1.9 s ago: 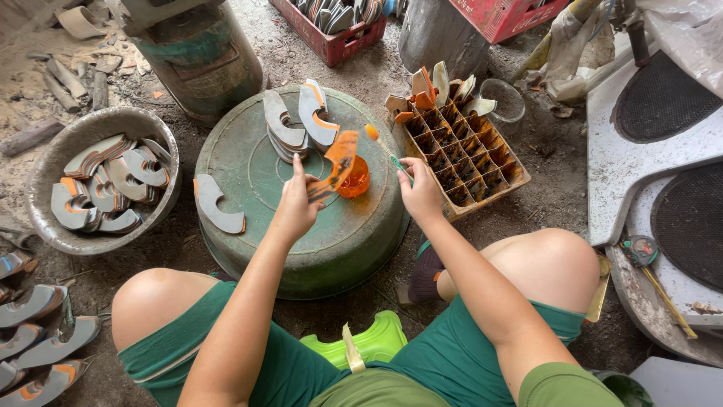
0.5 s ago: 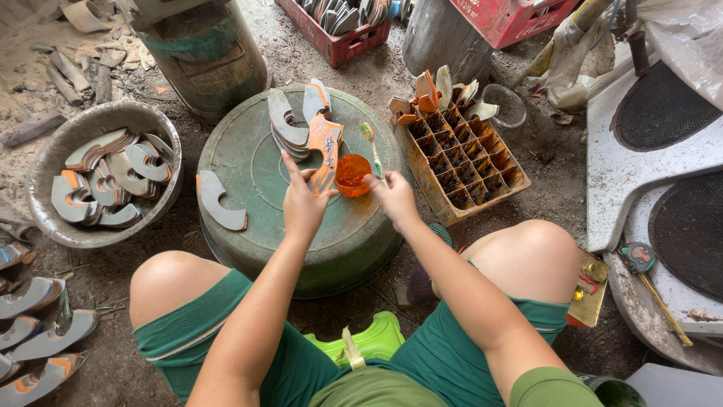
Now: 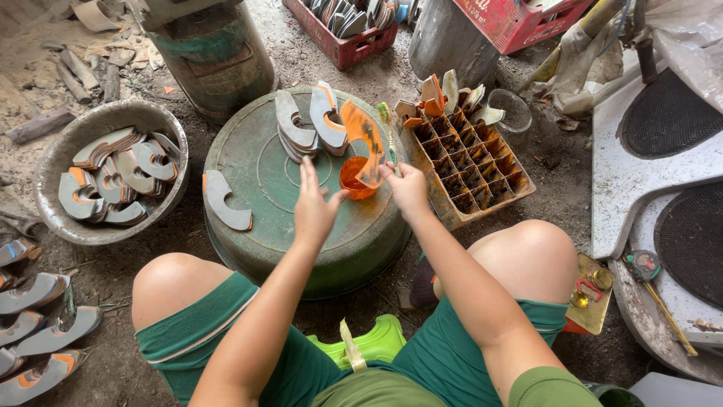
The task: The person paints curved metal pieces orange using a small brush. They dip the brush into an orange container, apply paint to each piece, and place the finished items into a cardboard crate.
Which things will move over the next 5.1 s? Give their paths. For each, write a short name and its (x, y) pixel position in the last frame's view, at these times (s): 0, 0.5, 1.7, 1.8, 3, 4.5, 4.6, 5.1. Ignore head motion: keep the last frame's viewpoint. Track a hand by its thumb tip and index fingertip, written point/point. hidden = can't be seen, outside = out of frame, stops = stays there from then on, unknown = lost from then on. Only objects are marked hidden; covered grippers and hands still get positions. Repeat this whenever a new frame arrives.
green and white toothbrush: (391, 141) (369, 156) (379, 171) (380, 173) (381, 176) (370, 176) stops
orange curved piece with dark marks: (367, 138) (358, 185) (325, 148) (329, 151) (330, 156) (338, 154) (335, 152) (330, 151)
left hand: (348, 193)/(303, 157) (329, 196)/(335, 163) (321, 186)/(302, 170) (323, 188)/(302, 170) (328, 194)/(307, 179) (339, 192)/(314, 169) (335, 190)/(312, 170) (333, 189)/(308, 171)
right hand: (381, 168)/(382, 167) (376, 181)/(373, 178) (394, 180)/(395, 177) (393, 190)/(395, 177) (394, 195)/(394, 192) (379, 195)/(383, 192) stops

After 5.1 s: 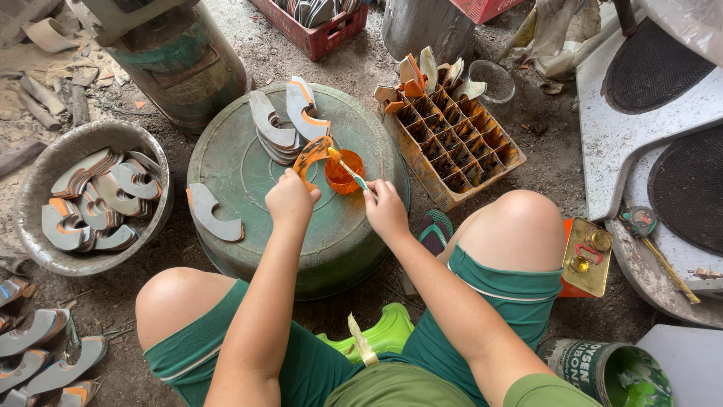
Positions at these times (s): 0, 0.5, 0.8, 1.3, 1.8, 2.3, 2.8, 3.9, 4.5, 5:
green and white toothbrush: (351, 173) (357, 164) (360, 164) (355, 168) (366, 158) (352, 177) (351, 158) (360, 149) (348, 160) (354, 153)
orange curved piece with dark marks: (312, 153) (330, 157) (325, 154) (317, 155) (308, 178) (312, 198) (315, 198) (312, 192) (310, 193) (319, 197)
left hand: (319, 191)/(292, 176) (323, 194)/(303, 169) (320, 190)/(299, 169) (320, 189)/(297, 177) (291, 174)/(322, 182) (291, 191)/(331, 200) (293, 194)/(329, 199) (287, 185)/(326, 198) (287, 190)/(328, 200) (296, 193)/(332, 198)
right hand: (367, 190)/(370, 186) (368, 185)/(371, 183) (369, 185)/(371, 182) (370, 185)/(371, 181) (387, 173)/(382, 165) (384, 180)/(371, 173) (380, 167)/(367, 160) (385, 157)/(381, 155) (377, 165)/(368, 157) (382, 159)/(374, 151)

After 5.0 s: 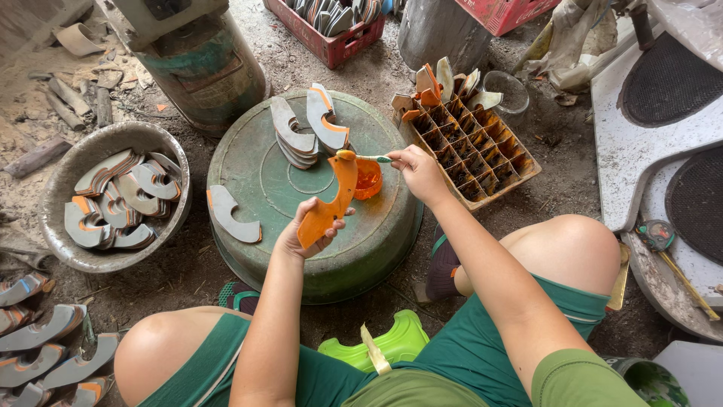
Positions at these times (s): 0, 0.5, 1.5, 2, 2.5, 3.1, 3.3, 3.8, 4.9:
green and white toothbrush: (371, 158) (361, 162) (372, 169) (367, 163) (368, 176) (377, 162) (361, 170) (408, 161) (408, 161)
orange curved piece with dark marks: (334, 201) (333, 202) (327, 199) (330, 201) (324, 199) (309, 191) (292, 169) (366, 117) (421, 152)
left hand: (312, 196)/(346, 202) (311, 194)/(344, 202) (303, 195)/(338, 204) (310, 196)/(343, 204) (299, 193)/(335, 196) (325, 196)/(318, 194) (321, 190)/(297, 176) (414, 108)/(376, 66) (459, 106)/(447, 98)
right hand: (397, 165)/(389, 157) (392, 166)/(382, 159) (392, 177)/(388, 170) (387, 180)/(384, 173) (388, 187)/(382, 179) (396, 175)/(391, 167) (376, 177)/(379, 176) (434, 115)/(443, 115) (471, 94)/(477, 92)

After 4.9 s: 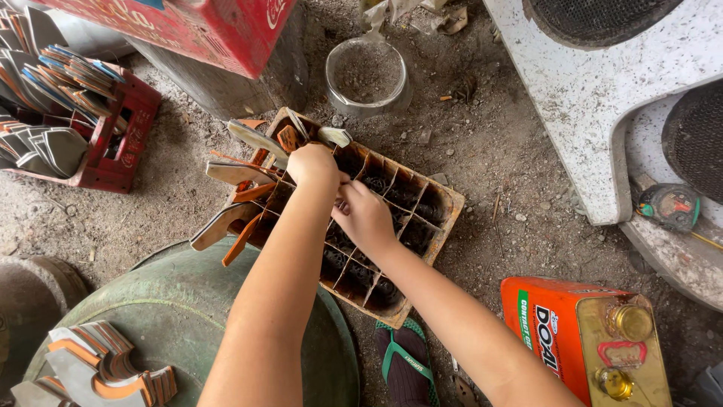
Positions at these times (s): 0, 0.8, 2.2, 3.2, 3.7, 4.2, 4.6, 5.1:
orange curved piece with dark marks: (342, 192) (346, 167) (251, 305) stops
grey curved piece: hidden hidden hidden (140, 396) outside outside outside outside
left hand: (339, 176)/(317, 172) (340, 139)/(323, 116) (21, 283)/(15, 267) outside outside outside outside outside
right hand: (327, 206)/(335, 196) (355, 171)/(361, 164) (245, 286)/(248, 269) outside/(162, 379) outside outside outside outside

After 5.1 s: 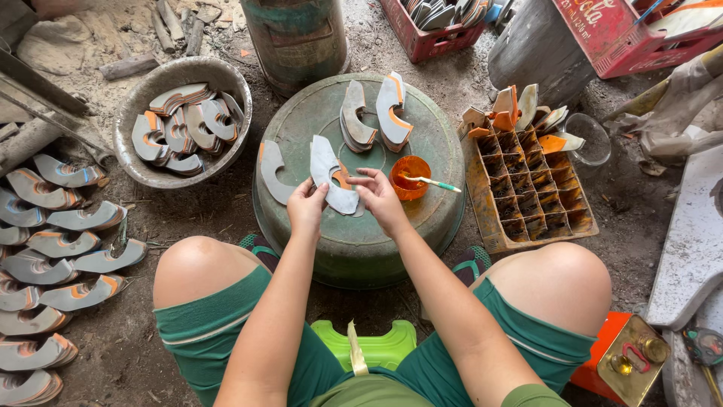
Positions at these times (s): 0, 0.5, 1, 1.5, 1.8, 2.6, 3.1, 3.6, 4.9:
green and white toothbrush: (433, 182) (433, 182) (433, 182) (433, 182) (433, 182) (422, 181) (428, 174) (429, 197) (425, 187)
grey curved piece: (324, 175) (336, 171) (364, 188) (371, 182) (373, 177) (352, 179) (351, 180) (357, 173) (378, 181)
grey curved piece: (350, 201) (346, 192) (369, 180) (353, 190) hidden hidden hidden hidden hidden
left hand: (325, 185)/(320, 174) (328, 180)/(328, 168) (356, 195)/(355, 180) (347, 185)/(357, 180) (347, 185)/(371, 192) (327, 180)/(355, 192) (325, 179)/(356, 191) (341, 179)/(364, 181) (355, 182)/(377, 198)
right hand: (358, 194)/(355, 177) (355, 203)/(350, 190) (376, 177)/(372, 172) (386, 171)/(385, 165) (390, 168)/(389, 163) (429, 194)/(443, 182) (453, 180)/(450, 179) (441, 211)/(447, 209) (434, 208)/(437, 205)

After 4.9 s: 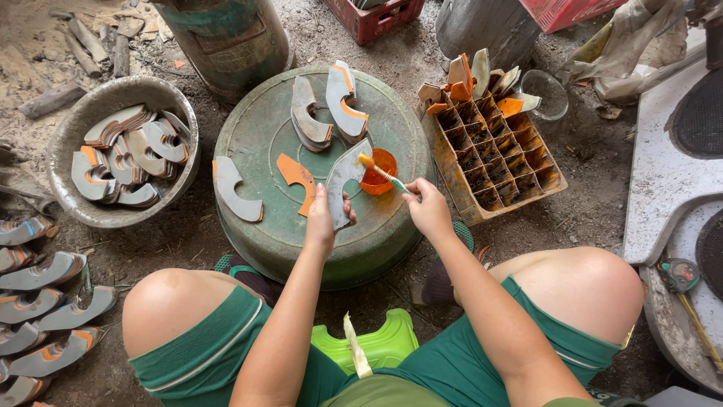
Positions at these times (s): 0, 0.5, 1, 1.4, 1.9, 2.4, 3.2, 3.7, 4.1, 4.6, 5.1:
green and white toothbrush: (390, 177) (365, 182) (361, 184) (380, 172) (379, 168) (392, 161) (397, 164) (403, 184) (386, 180) (383, 174) (372, 184)
grey curved piece: (341, 179) (339, 176) (329, 176) (327, 175) (333, 179) (329, 174) (321, 173) (325, 174) (333, 173) (345, 177) (327, 171)
left hand: (317, 184)/(343, 196) (316, 183)/(342, 196) (309, 184)/(334, 193) (304, 183)/(331, 192) (308, 182)/(334, 195) (304, 181)/(331, 193) (297, 178)/(326, 187) (299, 180)/(329, 188) (309, 179)/(337, 188) (322, 176)/(347, 191) (298, 176)/(332, 185)
right hand: (402, 196)/(405, 193) (390, 197)/(392, 193) (388, 197)/(390, 192) (396, 190)/(398, 187) (391, 190)/(392, 186) (405, 180)/(408, 176) (419, 174)/(422, 174) (418, 199)/(416, 198) (400, 198)/(400, 192) (394, 194)/(397, 189) (393, 200)/(393, 193)

